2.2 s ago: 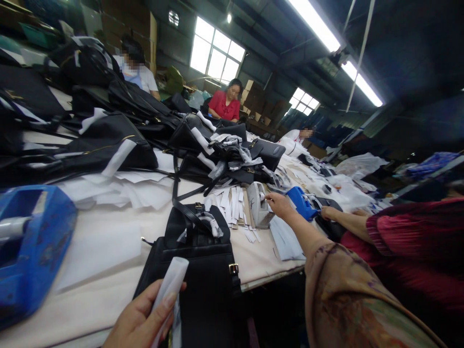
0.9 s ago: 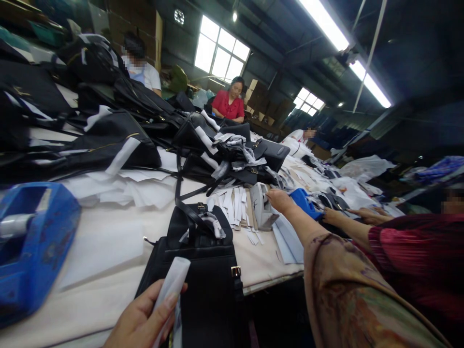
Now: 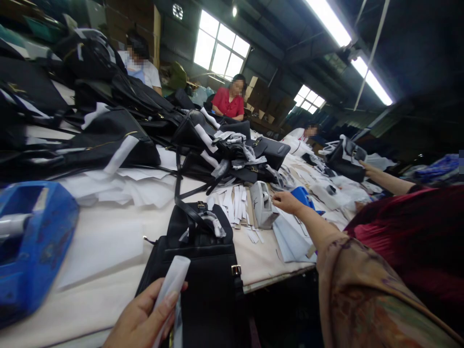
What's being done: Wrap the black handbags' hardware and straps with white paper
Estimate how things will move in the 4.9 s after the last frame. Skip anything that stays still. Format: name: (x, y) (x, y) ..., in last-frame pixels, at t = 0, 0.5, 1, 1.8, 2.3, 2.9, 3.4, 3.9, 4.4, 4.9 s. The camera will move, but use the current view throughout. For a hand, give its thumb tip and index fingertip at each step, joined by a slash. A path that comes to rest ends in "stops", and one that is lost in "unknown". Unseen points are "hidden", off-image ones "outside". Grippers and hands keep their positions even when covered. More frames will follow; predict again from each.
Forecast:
white wrapping paper: (172, 289) (171, 294) (172, 298) (170, 298) (170, 294) stops
right hand: (272, 201)/(273, 204) (286, 215)/(284, 218) (284, 226)/(281, 225) (276, 220)/(274, 225) (280, 222)/(281, 218) (278, 217)/(278, 217) (275, 213)/(275, 218) (272, 224)/(272, 229) (281, 221)/(280, 221) (282, 210)/(282, 212)

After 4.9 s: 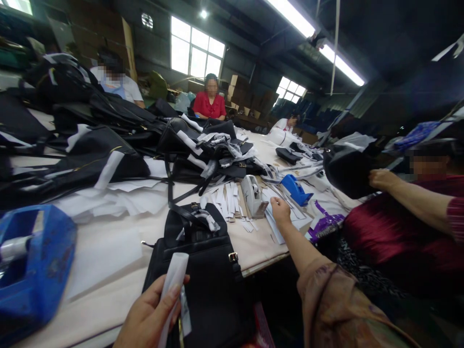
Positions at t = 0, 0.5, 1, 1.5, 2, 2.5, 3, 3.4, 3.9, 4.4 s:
white wrapping paper: (173, 283) (173, 283) (172, 283) (173, 285) (175, 284) (167, 292) (168, 288) (167, 302) (174, 292) (180, 287)
left hand: (182, 283)/(185, 278) (181, 283)/(185, 279) (179, 283)/(184, 280) (179, 286)/(184, 289) (180, 284)/(185, 290) (174, 289)/(180, 301) (168, 300)/(181, 276) (177, 312)/(185, 279) (173, 309)/(178, 307) (176, 311)/(177, 287)
right hand: (271, 199)/(271, 200) (264, 197)/(264, 198) (264, 194)/(264, 195) (265, 200)/(266, 203) (265, 205)/(264, 209) (249, 218)/(253, 223) (181, 293)/(187, 306) (173, 290)/(181, 299) (169, 294)/(183, 303) (174, 289)/(191, 299)

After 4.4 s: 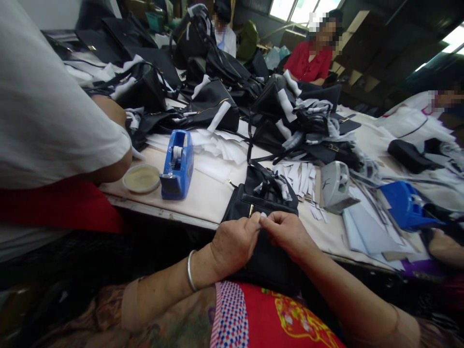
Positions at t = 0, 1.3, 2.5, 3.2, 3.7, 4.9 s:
white wrapping paper: (262, 218) (244, 223) (261, 235) (267, 227) (266, 227) (263, 225)
left hand: (257, 231)/(259, 218) (249, 212)/(255, 212) (249, 245)/(255, 247) (252, 242)/(251, 260) (256, 241)/(249, 254) (251, 241)/(245, 254)
right hand: (258, 217)/(268, 231) (270, 213)/(267, 215) (274, 239)/(260, 233) (251, 238)/(249, 239) (365, 185)/(361, 188) unknown

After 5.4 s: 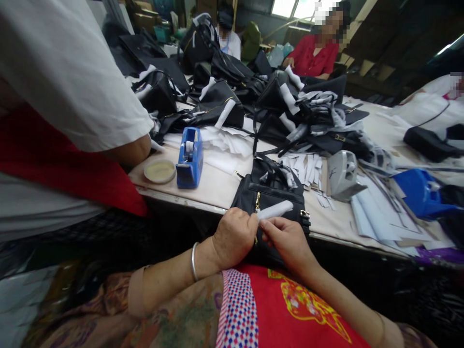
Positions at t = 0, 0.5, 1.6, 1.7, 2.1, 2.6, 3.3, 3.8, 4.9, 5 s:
black handbag with gold zipper: (272, 215) (272, 215) (264, 202) (267, 206) (267, 206) (279, 222) (281, 217) (262, 204) stops
white wrapping paper: (274, 211) (270, 204) (245, 195) stops
white wrapping paper: hidden hidden hidden hidden (221, 145) (287, 204) (278, 214) (287, 223) (294, 232) (293, 231)
left hand: (256, 223)/(255, 226) (253, 221)/(253, 225) (231, 186)/(233, 182) (229, 177)/(231, 173) (226, 156)/(226, 157) (284, 194)/(278, 194) (276, 201)/(275, 198) (292, 215)/(290, 216) (296, 217)/(294, 232) (296, 218)/(293, 232)
right hand: (261, 219)/(263, 234) (259, 222)/(254, 222) (267, 198)/(265, 199) (269, 197)/(266, 199) (305, 201)/(301, 201) (313, 239)/(310, 236) (307, 232)/(307, 241) (294, 231)/(295, 245) (305, 226)/(299, 217) (300, 222)/(294, 218)

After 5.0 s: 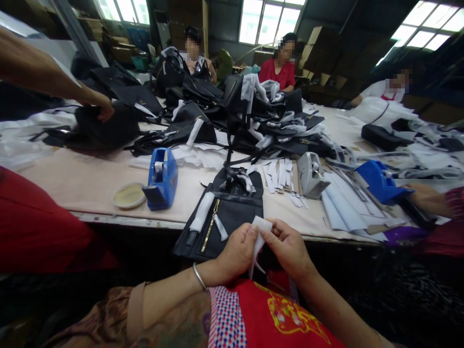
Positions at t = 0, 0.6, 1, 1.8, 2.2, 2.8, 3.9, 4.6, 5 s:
left hand: (259, 225)/(260, 239) (263, 232)/(263, 240) (259, 232)/(257, 234) (252, 233)/(255, 234) (255, 237)/(255, 241) (260, 238)/(255, 243) (262, 232)/(256, 245) (257, 238)/(256, 248) (259, 241)/(258, 247)
right hand: (262, 228)/(260, 225) (263, 227)/(259, 230) (263, 226)/(268, 239) (265, 232)/(258, 218) (259, 236)/(253, 238) (259, 236)/(254, 227) unknown

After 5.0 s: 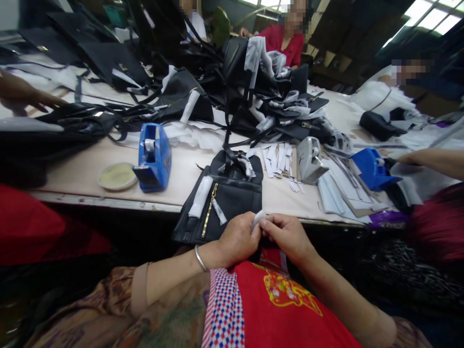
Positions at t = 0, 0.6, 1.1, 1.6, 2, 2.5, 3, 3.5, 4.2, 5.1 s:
white wrapping paper: (258, 219) (259, 221) (258, 221) (253, 227) (253, 227) (264, 226) (273, 225) (274, 221) (276, 223) (267, 228)
left hand: (259, 224)/(257, 230) (257, 227)/(256, 232) (259, 227)/(261, 231) (263, 221)/(263, 228) (263, 224)/(265, 224) (265, 222)/(272, 212) (268, 233)/(267, 242) (269, 245)/(275, 248) (267, 236)/(266, 247) (258, 240)/(260, 247)
right hand: (259, 222)/(261, 232) (257, 220)/(265, 236) (262, 222)/(261, 223) (261, 219)/(260, 228) (260, 223)/(263, 223) (266, 207)/(267, 215) (279, 205)/(282, 217) (266, 230)/(264, 226) (269, 226)/(267, 227) unknown

